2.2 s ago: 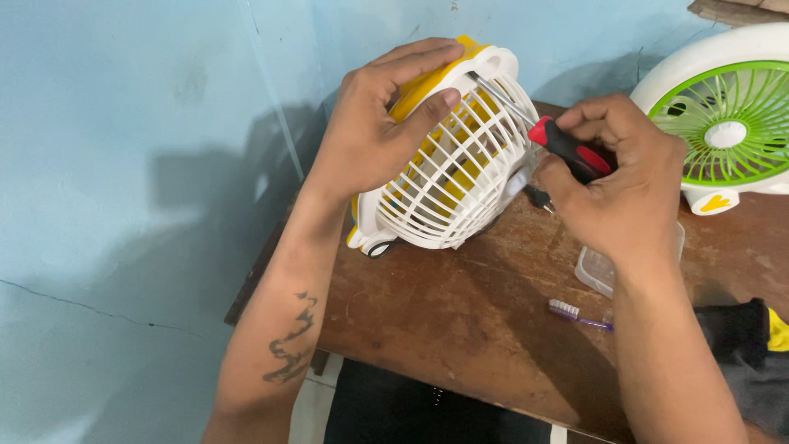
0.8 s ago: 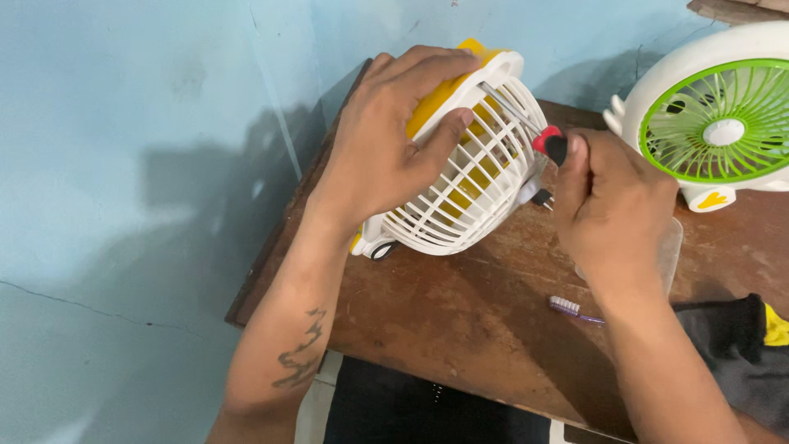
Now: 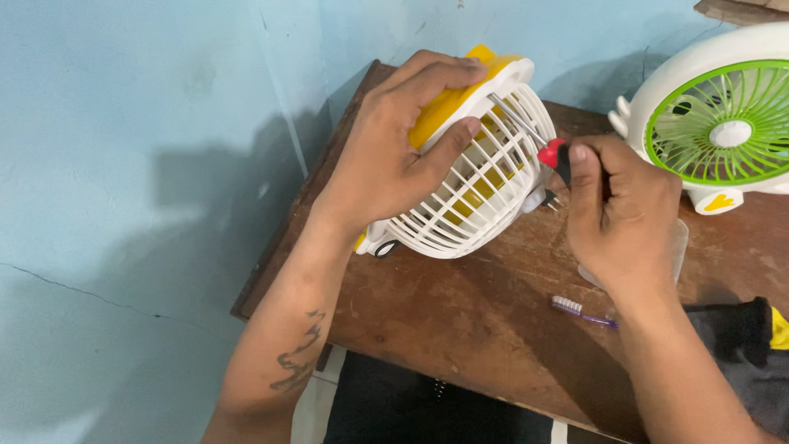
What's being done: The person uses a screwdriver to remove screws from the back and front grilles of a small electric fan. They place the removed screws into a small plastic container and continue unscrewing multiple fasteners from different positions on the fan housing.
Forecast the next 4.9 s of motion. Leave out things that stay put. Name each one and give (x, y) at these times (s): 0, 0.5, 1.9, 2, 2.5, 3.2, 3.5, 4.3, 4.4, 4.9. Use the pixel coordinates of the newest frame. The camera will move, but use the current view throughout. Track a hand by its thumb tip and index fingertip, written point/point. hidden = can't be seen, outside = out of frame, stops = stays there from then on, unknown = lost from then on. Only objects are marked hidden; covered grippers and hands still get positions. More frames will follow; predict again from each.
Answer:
left hand: (470, 125)/(482, 76) (464, 107)/(470, 66) (464, 121)/(475, 68) (461, 121)/(475, 69) (456, 122)/(470, 72) (460, 130)/(479, 73) (458, 134)/(480, 79) (452, 129)/(485, 62) stops
right hand: (566, 156)/(563, 148) (552, 155)/(571, 140) (566, 150)/(559, 157) (556, 152)/(563, 134) (562, 145)/(564, 155) (553, 169)/(571, 151) (553, 156)/(555, 152) (542, 162)/(559, 146) (549, 164)/(564, 151) (551, 153)/(548, 156)

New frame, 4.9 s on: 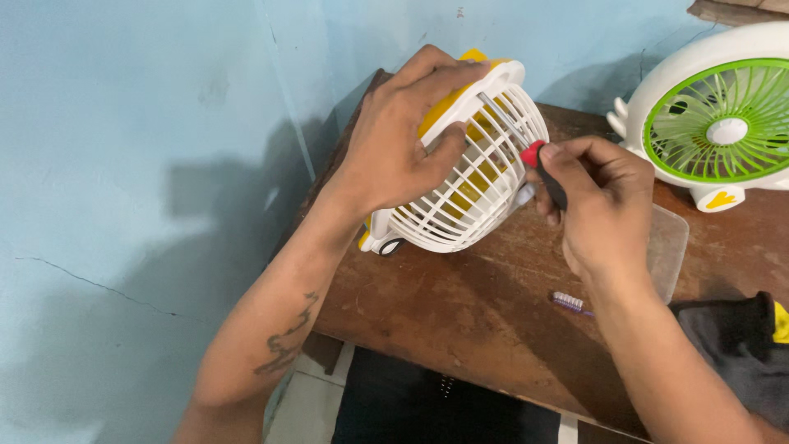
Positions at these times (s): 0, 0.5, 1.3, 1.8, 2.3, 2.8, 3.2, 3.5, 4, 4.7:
red and black screwdriver: (535, 154) (538, 148) (549, 140) (548, 138) (553, 148) (537, 142) (547, 142) (552, 151) (541, 149) (543, 151)
left hand: (451, 129)/(481, 67) (453, 128)/(478, 72) (460, 131)/(479, 71) (452, 130)/(480, 70) (463, 107)/(488, 75) (458, 109)/(490, 58) (450, 122)/(494, 61) (457, 132)/(496, 69) (456, 135)/(477, 70) (464, 133)/(477, 80)
right hand: (547, 152)/(544, 155) (547, 159)/(548, 139) (551, 158)/(572, 129) (563, 156)/(565, 142) (560, 156)/(567, 140) (541, 153)/(551, 136) (555, 155)/(559, 151) (570, 151)/(562, 158) (544, 150)/(549, 140) (547, 154)/(549, 146)

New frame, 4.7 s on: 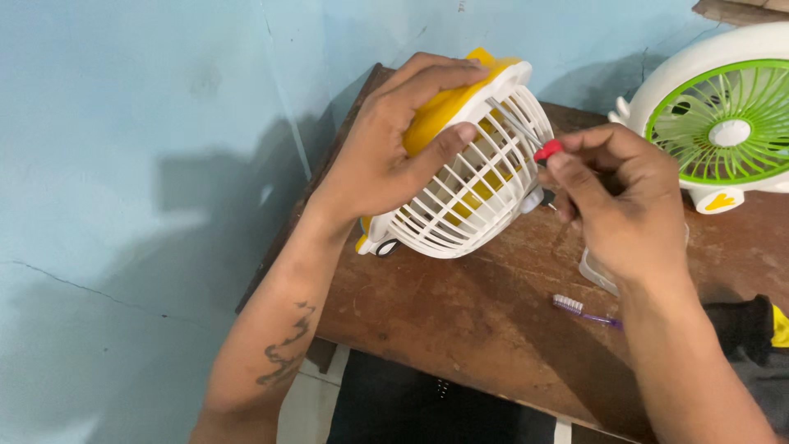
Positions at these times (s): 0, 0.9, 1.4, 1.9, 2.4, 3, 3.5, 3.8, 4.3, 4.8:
red and black screwdriver: (549, 153) (574, 175) (579, 190) (552, 163) (576, 129) (546, 104) (530, 100) (541, 102) stops
left hand: (467, 133)/(483, 77) (448, 97)/(473, 81) (432, 81)/(452, 71) (468, 115)/(464, 79) (463, 119)/(459, 71) (463, 117)/(453, 66) (457, 114)/(443, 51) (461, 117)/(445, 54) stops
right hand: (552, 156)/(554, 148) (552, 165)/(539, 131) (547, 156)/(538, 135) (578, 153)/(594, 118) (593, 143)/(608, 127) (566, 114)/(583, 99) (545, 122)/(563, 102) (568, 114)/(581, 111) (582, 108)/(581, 104) (578, 100)/(588, 110)

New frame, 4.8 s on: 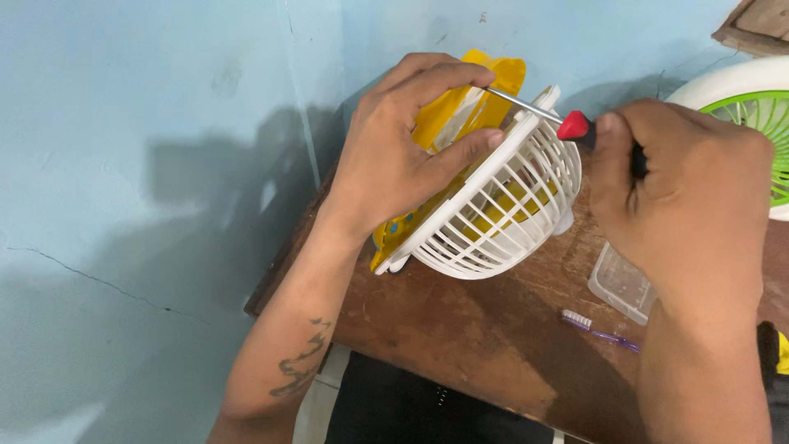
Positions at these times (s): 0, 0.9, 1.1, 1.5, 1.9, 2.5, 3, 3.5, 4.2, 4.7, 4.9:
yellow and white fan: (480, 176) (472, 176) (470, 173) (472, 174) (466, 171) (462, 170) (465, 171) (462, 170) (462, 171) (467, 174) (470, 178)
red and black screwdriver: (576, 127) (615, 126) (660, 113) (521, 65) (524, 41) (522, 41) (518, 50) (519, 44) (526, 48) (599, 112) (585, 112)
left hand: (497, 138)/(488, 77) (490, 130)/(478, 71) (485, 127)/(472, 71) (489, 128)/(471, 69) (479, 117)/(466, 60) (478, 115)/(465, 61) (478, 114)/(468, 59) (476, 111)/(471, 60) (477, 111)/(475, 62) (484, 133)/(490, 75) (482, 133)/(492, 79)
right hand: (608, 128)/(617, 138) (637, 157)/(638, 121) (591, 101)/(600, 118) (483, 88)/(500, 84) (471, 80)/(490, 80) (469, 78)/(490, 80) (475, 77)/(495, 83) (470, 83)/(488, 80) (481, 79)/(495, 78) (532, 113)/(541, 100) (518, 114)/(527, 101)

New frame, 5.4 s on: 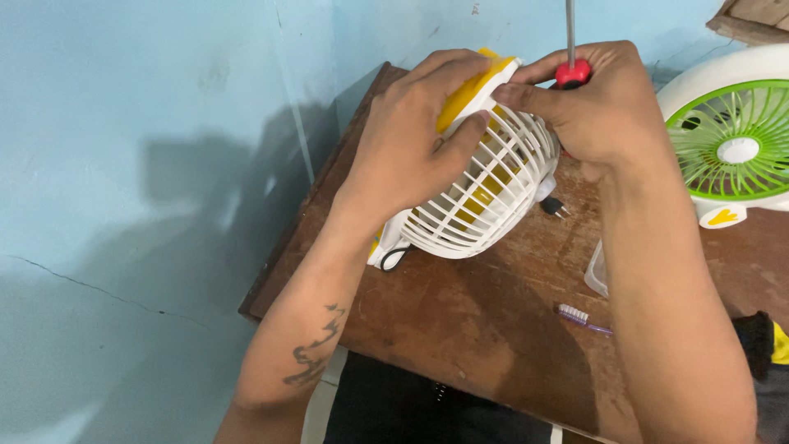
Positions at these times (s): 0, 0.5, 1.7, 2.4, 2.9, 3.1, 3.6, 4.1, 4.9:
red and black screwdriver: (572, 74) (624, 151) (610, 189) (621, 170) (611, 164) (599, 156) (575, 144) (563, 146) (569, 145)
small metal screw: hidden hidden (534, 154) (515, 137) (513, 123) (507, 110) (495, 86) hidden hidden
left hand: (476, 120)/(484, 64) (524, 164)/(546, 140) (512, 163)/(528, 148) (513, 150)/(518, 128) (515, 151)/(526, 107) (490, 122)/(499, 33) (472, 116)/(479, 56) (481, 122)/(494, 55) (481, 123)/(496, 62)
right hand: (508, 93)/(514, 90) (549, 163)/(556, 153) (580, 194)/(612, 171) (616, 188)/(630, 150) (611, 181)/(623, 143) (609, 176)/(617, 134) (572, 158)/(589, 129) (560, 163)/(580, 134) (576, 157)/(597, 144)

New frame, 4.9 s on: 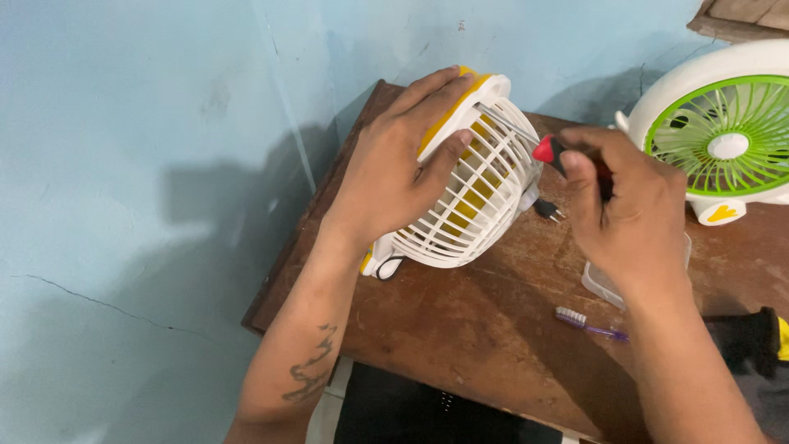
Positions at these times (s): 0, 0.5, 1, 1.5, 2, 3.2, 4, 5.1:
left hand: (460, 134)/(470, 77) (464, 132)/(471, 74) (464, 134)/(474, 75) (462, 138)/(473, 77) (466, 144)/(473, 80) (469, 145)/(475, 76) (467, 151)/(475, 79) (459, 145)/(476, 83)
right hand: (556, 162)/(575, 148) (568, 157)/(581, 143) (553, 171)/(577, 148) (560, 161)/(583, 148) (567, 163)/(583, 146) (536, 179)/(573, 149) (549, 173)/(570, 157) (561, 158)/(568, 136)

